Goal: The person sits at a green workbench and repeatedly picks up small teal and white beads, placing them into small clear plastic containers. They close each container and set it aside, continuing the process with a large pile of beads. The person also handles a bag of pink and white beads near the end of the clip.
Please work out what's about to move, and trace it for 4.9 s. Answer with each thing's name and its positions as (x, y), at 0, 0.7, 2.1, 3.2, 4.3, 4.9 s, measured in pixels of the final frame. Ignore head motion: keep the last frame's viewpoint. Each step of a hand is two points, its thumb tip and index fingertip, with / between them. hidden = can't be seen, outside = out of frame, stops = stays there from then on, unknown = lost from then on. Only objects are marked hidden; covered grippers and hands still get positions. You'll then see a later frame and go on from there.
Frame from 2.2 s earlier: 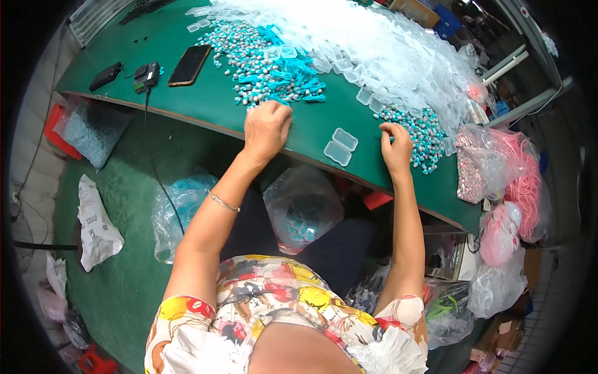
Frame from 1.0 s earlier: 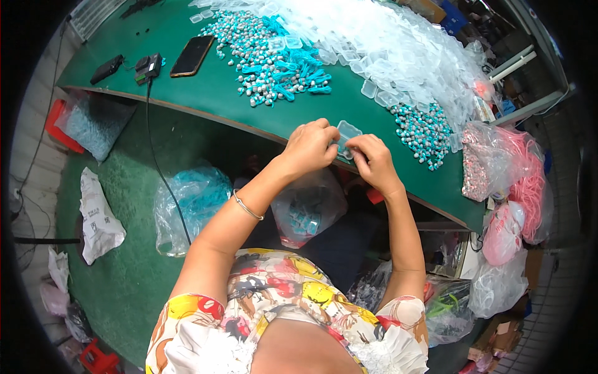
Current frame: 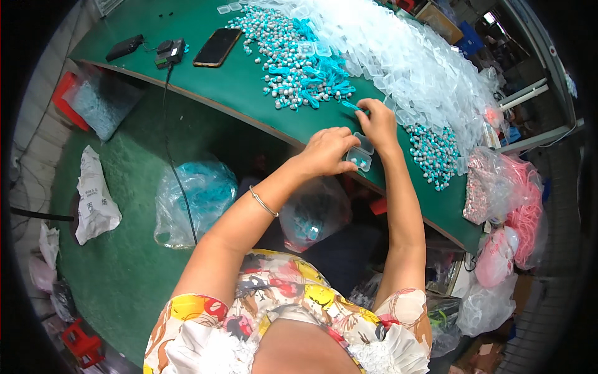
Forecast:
small clear plastic container: (392, 106) (392, 106) (392, 106) (384, 114) (365, 152) (368, 154)
teal cord bundle: (351, 107) (356, 154) (361, 156) hidden hidden hidden
teal and white bead: hidden hidden hidden hidden (332, 135) (356, 149)
left hand: (353, 169)/(355, 146) (351, 168)/(353, 146) (356, 161)/(357, 146) (347, 192)/(345, 183) (327, 132)/(329, 126) (359, 154)/(359, 148)
right hand: (357, 112)/(359, 105) (369, 160)/(368, 153) (365, 165)/(368, 149) (376, 119)/(383, 120) (409, 151)/(411, 146) (404, 154)/(406, 150)

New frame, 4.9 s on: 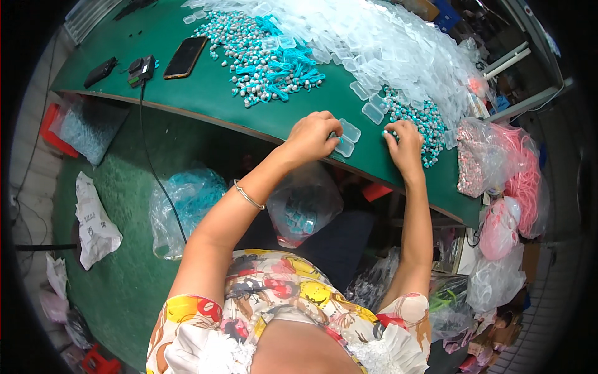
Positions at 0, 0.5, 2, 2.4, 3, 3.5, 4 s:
small clear plastic container: (346, 138) (342, 136) (327, 128) (327, 130) (326, 128) (327, 130) (329, 135)
teal cord bundle: hidden hidden (331, 117) (331, 115) (325, 132) (328, 132) (330, 132)
teal and white bead: (385, 134) (340, 148) (332, 137) (331, 138) hidden hidden hidden
left hand: (337, 140)/(336, 134) (332, 151)/(331, 139) (324, 146)/(320, 125) stops
right hand: (385, 134)/(387, 129) (342, 148)/(345, 145) (346, 114)/(344, 108) (345, 119)/(343, 110) (338, 137)/(333, 129) (338, 123)/(338, 113) (350, 135)/(349, 126)

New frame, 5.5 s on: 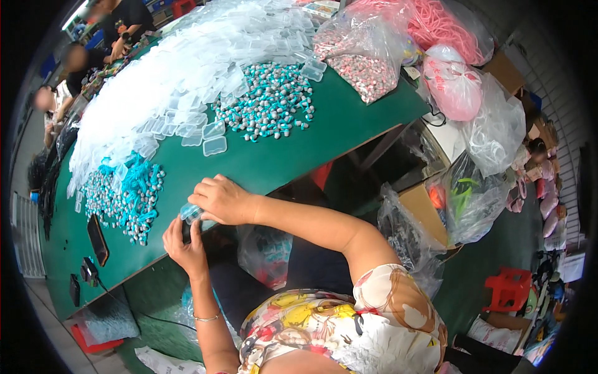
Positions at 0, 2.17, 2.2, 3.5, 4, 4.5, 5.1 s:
left hand: (195, 223)/(182, 217) (246, 122)/(244, 110) (247, 123)/(244, 110) (275, 167)/(283, 155) (271, 170)/(279, 155) (267, 173)/(278, 157) (264, 179)/(276, 162)
right hand: (206, 218)/(194, 201) (253, 109)/(249, 101) (252, 108)/(247, 101) (360, 97)/(365, 82) (362, 92)/(364, 83) (362, 95)/(360, 84) (367, 93)/(367, 81)

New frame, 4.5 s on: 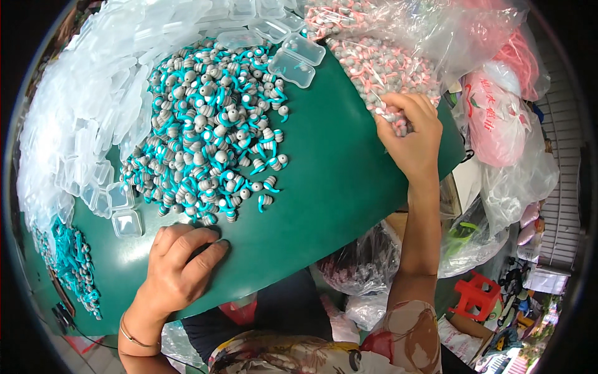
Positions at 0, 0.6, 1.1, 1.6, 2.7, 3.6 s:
bag of pink and white beads: (385, 67) (386, 77) (401, 76) (401, 76) (401, 79) (415, 83)
left hand: (210, 260)/(223, 244) (207, 267)/(221, 250) (199, 265)/(211, 252) (214, 251)/(226, 240) (391, 124)/(387, 104) (396, 125)/(394, 115)
right hand: (379, 118)/(383, 101) (392, 123)/(398, 104) (395, 117)/(394, 99) (397, 116)/(387, 96) (409, 112)/(406, 98) (413, 118)/(408, 102)

